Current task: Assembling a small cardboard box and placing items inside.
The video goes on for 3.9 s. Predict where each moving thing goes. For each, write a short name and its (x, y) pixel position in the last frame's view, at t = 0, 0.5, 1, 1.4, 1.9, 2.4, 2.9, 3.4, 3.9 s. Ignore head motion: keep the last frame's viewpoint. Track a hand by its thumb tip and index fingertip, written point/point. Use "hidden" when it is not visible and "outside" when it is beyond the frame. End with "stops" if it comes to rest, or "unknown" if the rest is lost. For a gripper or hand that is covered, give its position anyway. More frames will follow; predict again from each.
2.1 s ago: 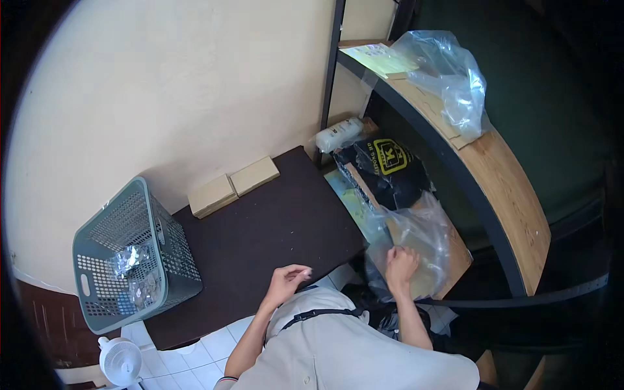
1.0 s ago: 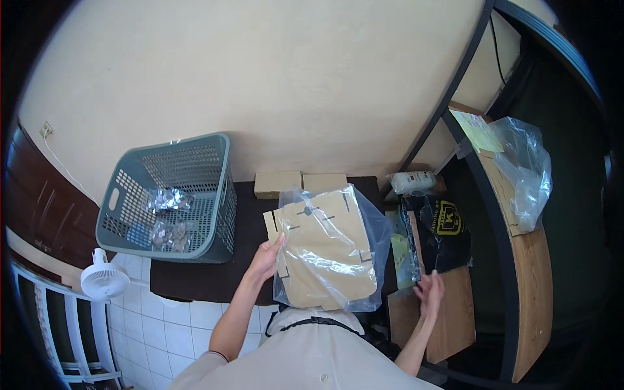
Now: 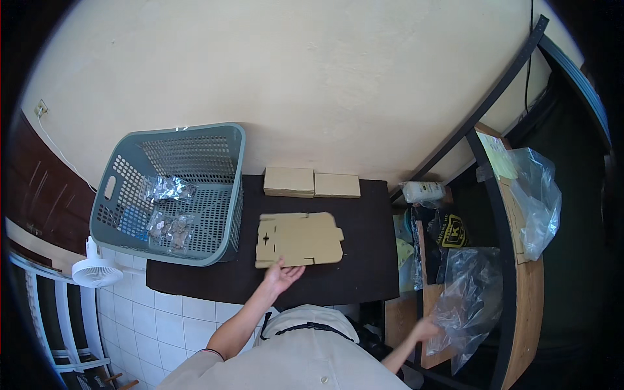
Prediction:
flat die-cut cardboard box blank: (299, 239) (318, 250) (321, 250) (294, 239) (292, 236) (292, 245) stops
left hand: (279, 256)/(290, 257) (301, 271)/(303, 272) (297, 252)/(296, 247) (317, 288)/(317, 296) (294, 270)/(278, 249) (305, 271)/(293, 245) unknown
right hand: (436, 314)/(436, 327) (334, 268)/(333, 266) (356, 248)/(357, 240) (350, 259)/(353, 256) (333, 253)/(338, 250) (332, 268)/(335, 266) (329, 268)/(330, 267) (328, 259)/(330, 259) (327, 245)/(328, 246)

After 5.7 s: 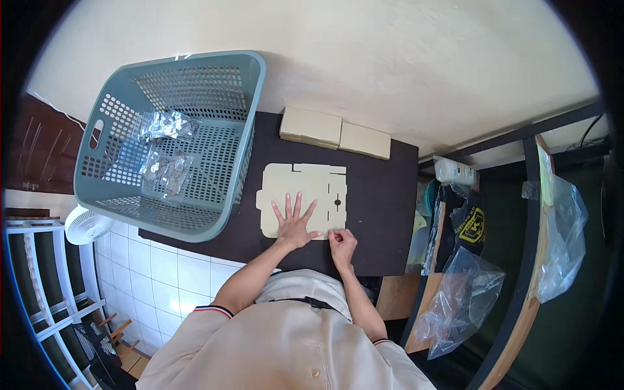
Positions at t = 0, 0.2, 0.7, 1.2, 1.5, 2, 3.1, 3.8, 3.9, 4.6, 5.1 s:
right hand: (334, 232)/(336, 232) (331, 233)/(333, 233) (330, 233)/(333, 234) (330, 229)/(333, 230) (331, 224)/(333, 225) (331, 231)/(334, 232) (332, 202)/(334, 202) (331, 208)/(334, 210) (331, 202)/(334, 204) (332, 180)/(334, 182) (345, 215)/(351, 212)

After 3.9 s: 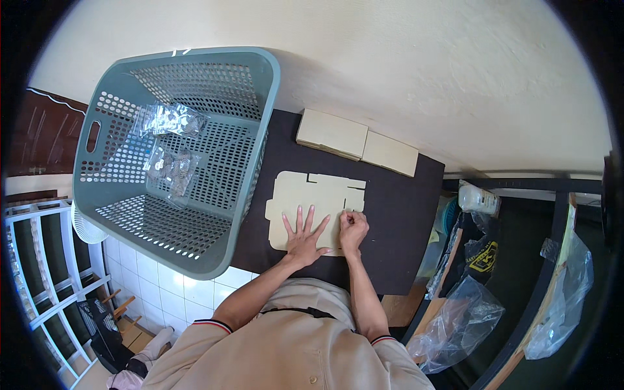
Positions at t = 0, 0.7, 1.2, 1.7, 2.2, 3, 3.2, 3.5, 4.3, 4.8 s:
flat die-cut cardboard box blank: (316, 214) (316, 214) (316, 214) (317, 216) (368, 245) (375, 250) stops
right hand: (344, 212)/(347, 215) (348, 190)/(350, 191) (357, 228)/(364, 225) (344, 240)/(348, 245) (346, 273)/(349, 274) (345, 271)/(349, 271) (345, 271)/(348, 269) (347, 269)/(349, 267) (349, 257)/(351, 256) (368, 242)/(372, 239)

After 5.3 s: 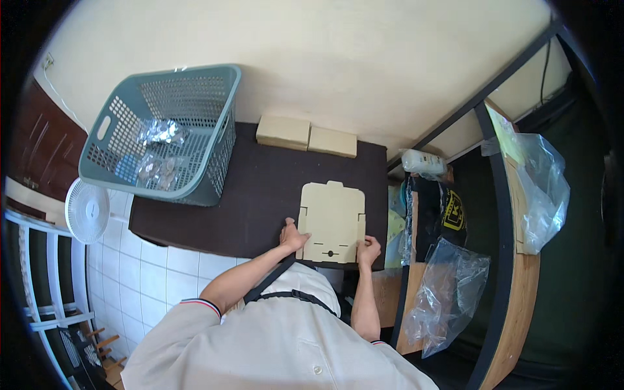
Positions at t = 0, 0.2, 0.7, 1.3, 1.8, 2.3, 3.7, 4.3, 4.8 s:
flat die-cut cardboard box blank: (331, 222) (315, 215) (318, 206) stops
left hand: (308, 236)/(291, 221) (291, 231)/(274, 211) (293, 246)/(288, 214) (293, 250)/(290, 217) unknown
right hand: (359, 240)/(364, 237) (343, 234)/(347, 230) (339, 235)/(342, 235) (340, 235)/(342, 235) (338, 225)/(340, 226) (338, 212)/(343, 211) (328, 234)/(330, 232) (326, 236)/(329, 236) (326, 237)/(329, 238)

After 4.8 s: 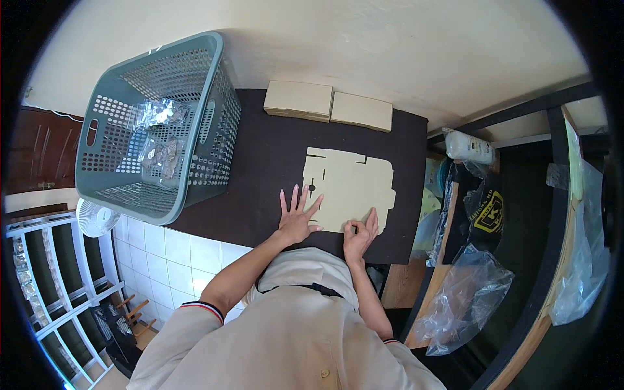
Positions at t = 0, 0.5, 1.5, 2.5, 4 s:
right hand: (349, 223)/(352, 224) (353, 206)/(355, 205) (365, 175)/(368, 176) (360, 220)/(363, 221) (359, 204)/(361, 203)

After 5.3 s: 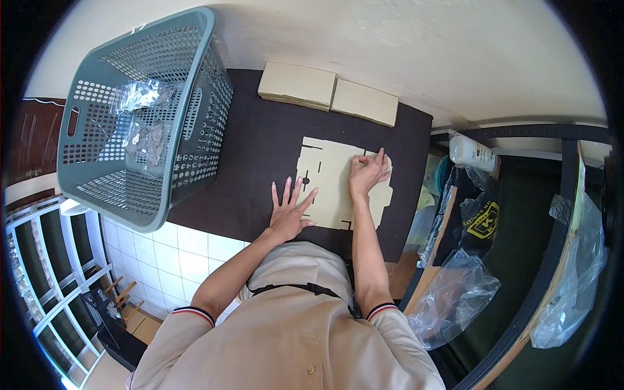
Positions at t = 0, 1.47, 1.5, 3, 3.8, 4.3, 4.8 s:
flat die-cut cardboard box blank: (343, 184) (343, 184) (343, 184) (343, 184) (352, 187) (352, 200) (352, 199)
right hand: (356, 159)/(358, 161) (352, 178)/(354, 178) (352, 179)/(353, 179) (346, 223)/(348, 223) (361, 232)/(359, 230) (334, 241)/(339, 245) (336, 245)/(339, 244)

